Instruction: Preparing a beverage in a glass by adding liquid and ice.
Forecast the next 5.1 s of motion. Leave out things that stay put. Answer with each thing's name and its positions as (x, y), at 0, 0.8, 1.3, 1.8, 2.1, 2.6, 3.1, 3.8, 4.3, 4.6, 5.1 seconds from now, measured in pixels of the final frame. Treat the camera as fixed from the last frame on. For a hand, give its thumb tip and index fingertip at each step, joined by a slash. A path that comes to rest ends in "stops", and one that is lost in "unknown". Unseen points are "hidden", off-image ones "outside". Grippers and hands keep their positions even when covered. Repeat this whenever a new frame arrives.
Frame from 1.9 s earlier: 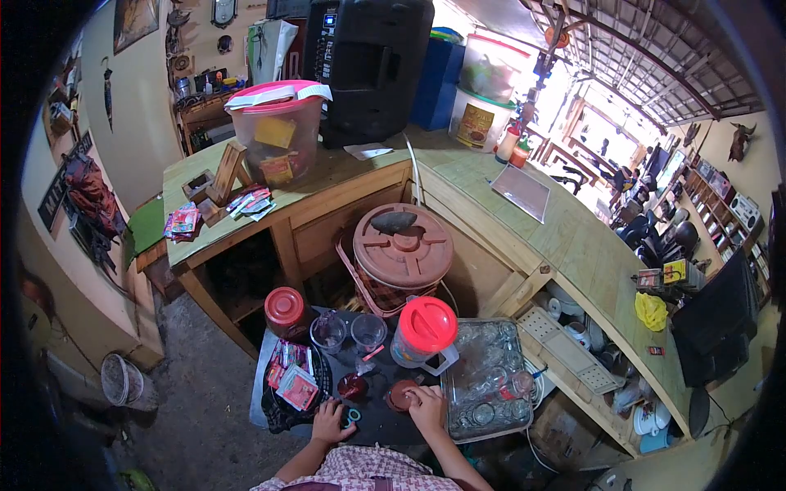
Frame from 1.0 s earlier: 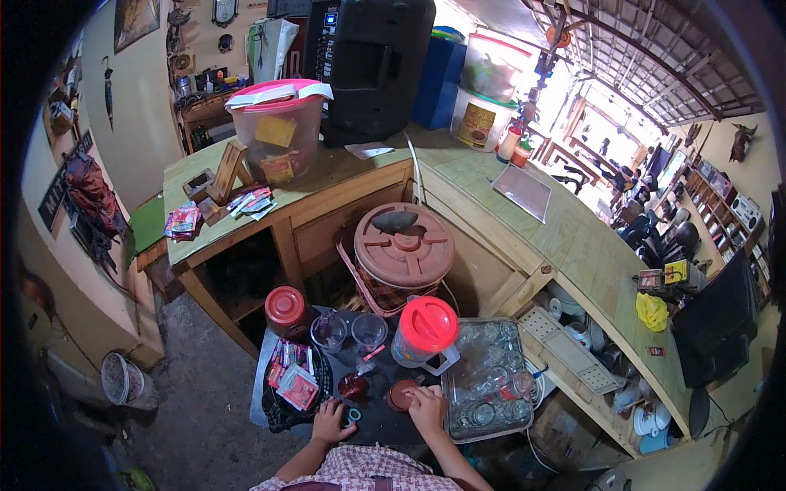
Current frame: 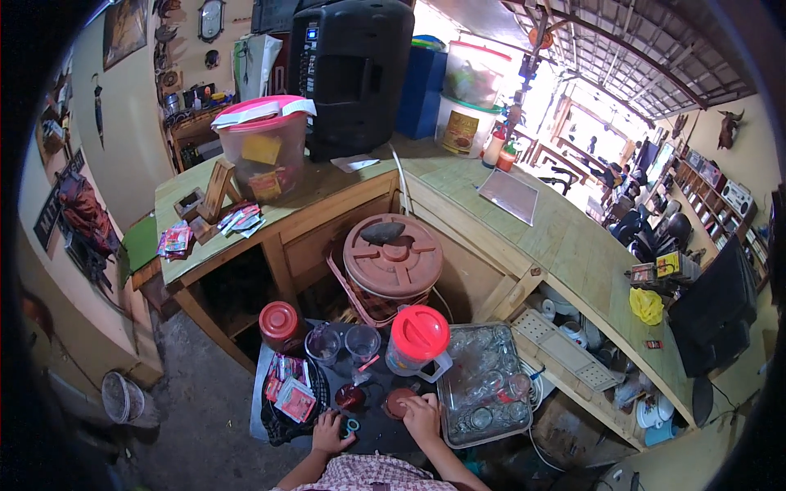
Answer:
left hand: (354, 436)/(341, 416) (354, 435)/(338, 414) (340, 443)/(330, 430) (262, 438)/(270, 439) (238, 445)/(245, 451) (241, 432)/(249, 442) (244, 423)/(261, 437) (286, 432)/(276, 421) (283, 430)/(280, 427) (282, 429)/(276, 432) (287, 430)/(271, 429)

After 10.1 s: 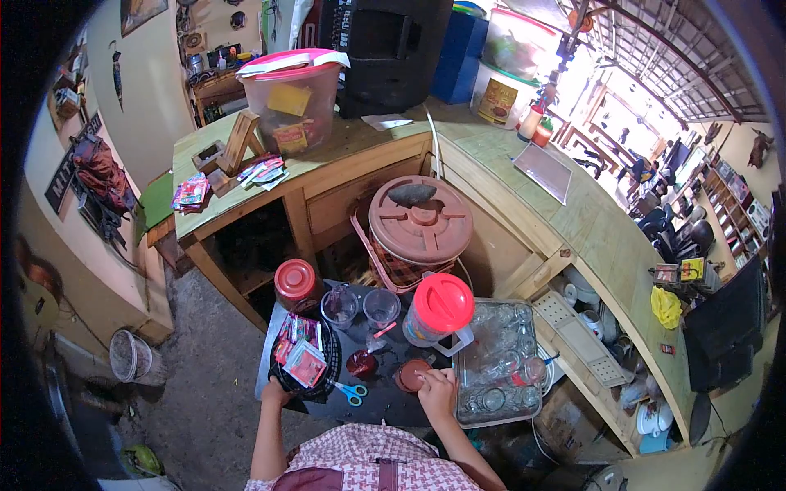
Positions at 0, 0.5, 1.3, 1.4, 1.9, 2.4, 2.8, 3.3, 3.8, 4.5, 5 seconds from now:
metal spoon: (420, 376) (421, 376) (418, 376) (419, 376) (420, 376) (419, 377) (420, 377) (424, 378) (478, 405) (435, 381) (435, 380)
right hand: (423, 382)/(419, 377) (425, 382)/(421, 377) (421, 382)/(416, 376) (424, 382)/(418, 375) (426, 380)/(419, 377) (425, 381)/(420, 376) (426, 381)/(420, 376) (437, 389)/(432, 383) (473, 403)/(471, 394) (434, 404)/(429, 394) (432, 399)/(429, 395)

